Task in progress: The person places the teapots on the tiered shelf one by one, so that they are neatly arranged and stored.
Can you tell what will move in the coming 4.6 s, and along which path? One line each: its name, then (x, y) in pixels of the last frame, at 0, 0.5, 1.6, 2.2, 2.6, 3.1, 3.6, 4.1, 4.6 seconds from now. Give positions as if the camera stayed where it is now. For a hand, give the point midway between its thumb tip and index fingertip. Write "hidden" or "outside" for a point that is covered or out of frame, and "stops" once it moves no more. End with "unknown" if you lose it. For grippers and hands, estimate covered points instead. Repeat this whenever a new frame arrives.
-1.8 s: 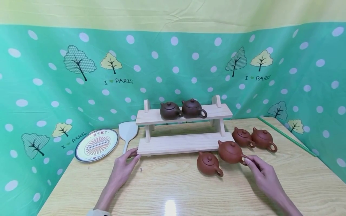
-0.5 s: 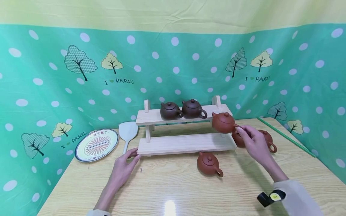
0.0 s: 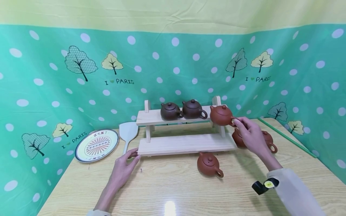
reddish-brown clay teapot: (221, 115) (219, 112) (213, 108) stops
right hand: (233, 122) (229, 118) (222, 113) (221, 112) (221, 112) (222, 113) (228, 119) (227, 137) (225, 153)

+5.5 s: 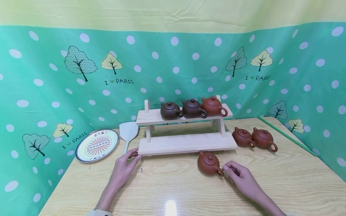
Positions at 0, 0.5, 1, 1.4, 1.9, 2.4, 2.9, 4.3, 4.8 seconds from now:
reddish-brown clay teapot: (208, 163) (208, 163) (208, 163) (208, 163) (208, 164) (208, 163) (208, 163) (196, 157) (190, 154)
right hand: (223, 170) (221, 172) (217, 175) (217, 175) (218, 173) (219, 172) (219, 172) (208, 165) (202, 161)

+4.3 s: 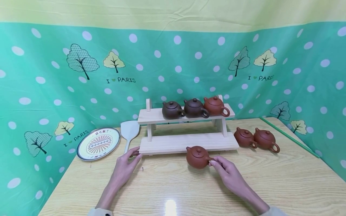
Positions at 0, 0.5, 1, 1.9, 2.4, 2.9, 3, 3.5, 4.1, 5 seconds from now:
reddish-brown clay teapot: (198, 157) (192, 153) (187, 150) (178, 145) (174, 143) stops
right hand: (209, 165) (203, 161) (198, 158) (188, 152) (183, 150) (181, 149) (181, 149) (179, 149) (184, 147) (209, 148)

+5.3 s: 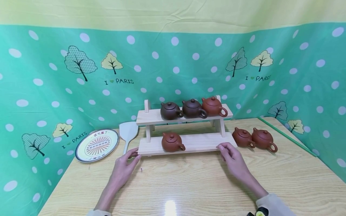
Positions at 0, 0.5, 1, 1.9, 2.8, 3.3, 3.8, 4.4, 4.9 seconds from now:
right hand: (218, 148) (237, 148) (250, 145) (255, 143) (250, 146) (251, 145) (254, 146) stops

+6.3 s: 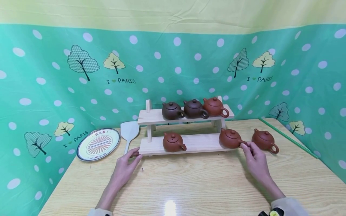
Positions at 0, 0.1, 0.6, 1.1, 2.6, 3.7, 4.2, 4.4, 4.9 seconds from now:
reddish-brown clay teapot: (230, 139) (228, 139) (222, 140) (217, 140) (200, 141) (197, 140) stops
right hand: (242, 147) (240, 147) (234, 148) (228, 148) (210, 148) (203, 148) (203, 148) (203, 148) (209, 147)

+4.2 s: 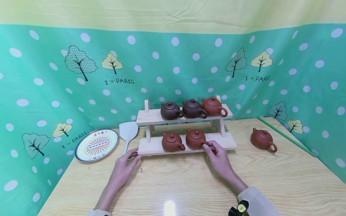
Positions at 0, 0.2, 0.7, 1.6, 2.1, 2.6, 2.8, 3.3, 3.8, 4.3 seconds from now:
right hand: (202, 148) (202, 148) (208, 146) (236, 143) (254, 144) (270, 146) (273, 146) (278, 145) (275, 147) (273, 147)

